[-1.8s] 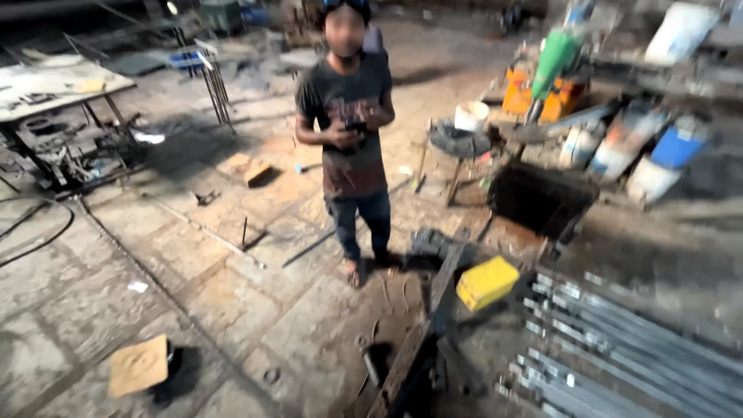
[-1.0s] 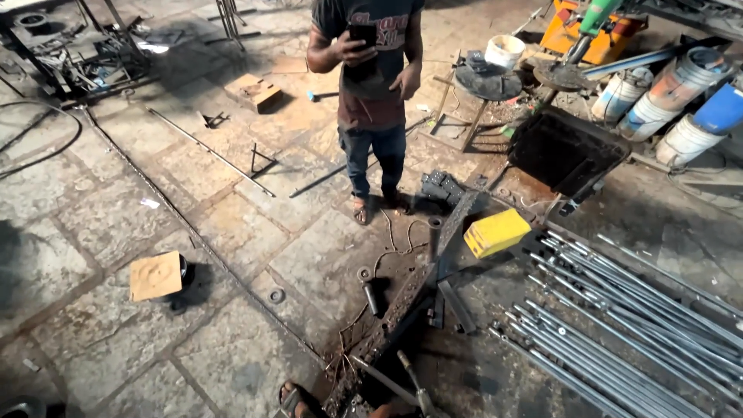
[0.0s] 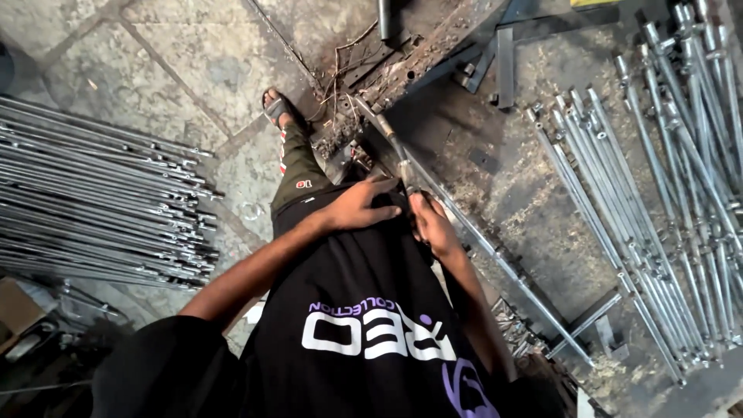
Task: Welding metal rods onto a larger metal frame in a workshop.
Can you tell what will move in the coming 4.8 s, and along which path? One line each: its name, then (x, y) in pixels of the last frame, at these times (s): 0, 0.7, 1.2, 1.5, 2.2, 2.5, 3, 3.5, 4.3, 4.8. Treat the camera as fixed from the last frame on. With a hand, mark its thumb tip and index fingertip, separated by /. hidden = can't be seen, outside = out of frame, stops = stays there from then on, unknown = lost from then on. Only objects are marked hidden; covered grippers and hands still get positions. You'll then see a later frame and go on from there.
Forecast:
right hand: (418, 195)/(413, 211) (416, 194)/(408, 204) (417, 195)/(409, 201) (417, 195)/(413, 206) (419, 195)/(417, 212) (420, 194)/(415, 205) (419, 194)/(416, 209) (420, 192)/(413, 202) (419, 188)/(407, 192) (420, 191)/(408, 192)

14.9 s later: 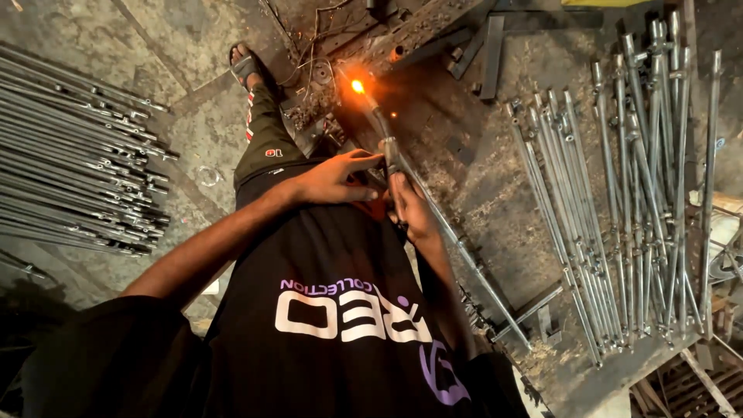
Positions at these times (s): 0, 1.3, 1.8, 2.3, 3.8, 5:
welding torch: (391, 156) (399, 110) (404, 219) (409, 320) (441, 324) (427, 324)
long steel rod: (438, 212) (438, 212) (438, 212) (474, 219) (468, 214) (439, 221)
left hand: (372, 199)/(384, 156) (382, 157)/(404, 124) (403, 225)/(411, 214) (396, 153)/(406, 138) (410, 160)/(417, 148) (378, 169)/(385, 163)
right hand: (403, 176)/(390, 176) (399, 143)/(390, 130) unknown

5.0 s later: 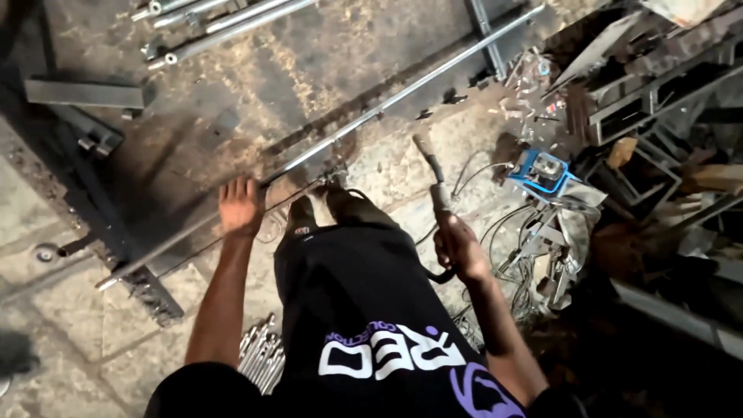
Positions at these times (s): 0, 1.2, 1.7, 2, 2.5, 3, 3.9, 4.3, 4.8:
welding torch: (441, 201) (187, 222) (177, 222) (170, 226) stops
long steel rod: (331, 140) (247, 249) stops
left hand: (262, 191)/(255, 183) (208, 279)/(178, 257) (215, 253)/(187, 236) (214, 250)/(181, 237) (208, 254)/(175, 238) (212, 246)/(180, 234) (210, 247)/(179, 231) (206, 251)/(174, 236) (214, 245)/(180, 230)
right hand: (452, 215)/(441, 231) (206, 218)/(217, 222) (193, 215)/(212, 224) (182, 221)/(207, 230) (182, 218)/(200, 230) stops

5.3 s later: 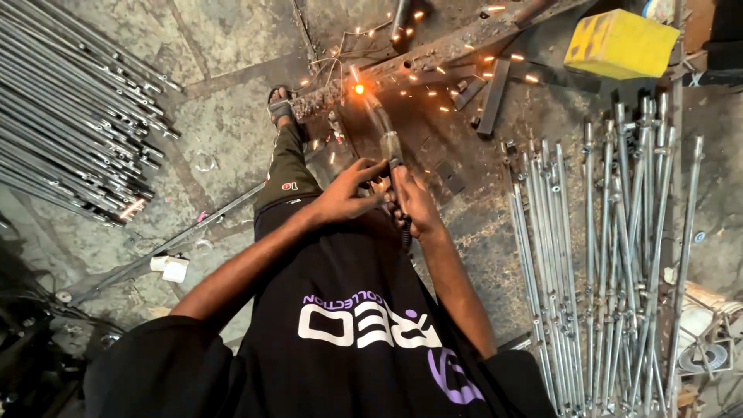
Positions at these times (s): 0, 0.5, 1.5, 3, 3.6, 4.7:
welding torch: (392, 149) (389, 147) (391, 150) (392, 151) (392, 151) (424, 216)
left hand: (385, 200)/(388, 160) (385, 200)/(388, 158) (383, 200)/(386, 161) (383, 201)/(386, 163) (386, 202)/(390, 164) (397, 257)/(416, 225)
right hand: (403, 167)/(388, 173) (402, 164)/(387, 173) (403, 167)/(386, 177) (403, 169)/(386, 178) (404, 169)/(386, 174) (434, 238)/(417, 247)

